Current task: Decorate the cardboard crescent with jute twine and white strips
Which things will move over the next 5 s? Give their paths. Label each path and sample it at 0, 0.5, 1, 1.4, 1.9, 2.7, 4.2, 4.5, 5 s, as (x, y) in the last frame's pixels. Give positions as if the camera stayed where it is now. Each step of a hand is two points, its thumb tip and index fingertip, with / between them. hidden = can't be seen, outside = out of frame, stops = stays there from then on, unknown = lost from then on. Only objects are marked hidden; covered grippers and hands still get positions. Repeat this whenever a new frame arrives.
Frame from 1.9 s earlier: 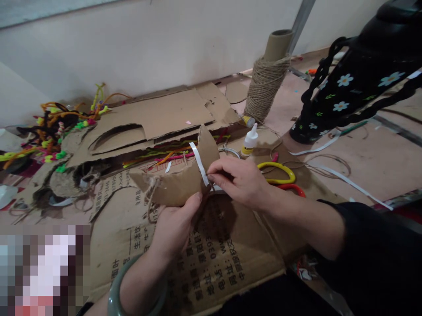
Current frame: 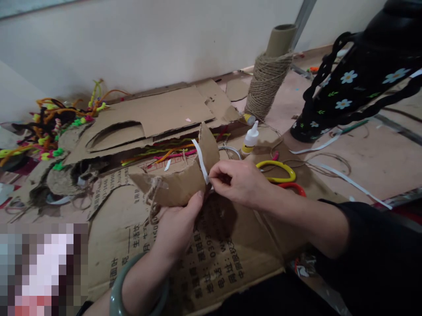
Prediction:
cardboard crescent with twine: (184, 181) (184, 180) (184, 182) (184, 182) (185, 181) (185, 178) (187, 189) (187, 185) (186, 184)
white strip: (201, 160) (201, 160) (200, 161) (200, 161) (201, 161) (200, 160) (181, 187) (182, 190) (181, 191)
left hand: (199, 195)/(198, 186) (198, 203)/(196, 189) (197, 191)/(197, 185) (198, 190)/(196, 185) (199, 188)/(198, 183) (205, 186)/(198, 172) (201, 185)/(202, 176) (203, 187)/(203, 174) (204, 187)/(199, 168)
right hand: (214, 178)/(213, 182) (208, 181)/(210, 180) (209, 182)/(210, 180) (210, 180)/(210, 180) (211, 178)/(211, 180) (207, 176)/(217, 174) (203, 184)/(201, 172) (205, 188)/(208, 190) (203, 189)/(204, 191)

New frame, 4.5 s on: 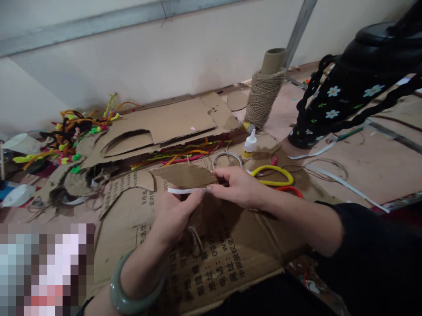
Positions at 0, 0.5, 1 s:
white strip: (187, 190) (186, 192) (195, 183)
left hand: (206, 188)/(206, 176) (207, 188)/(202, 171) (192, 181)/(190, 181)

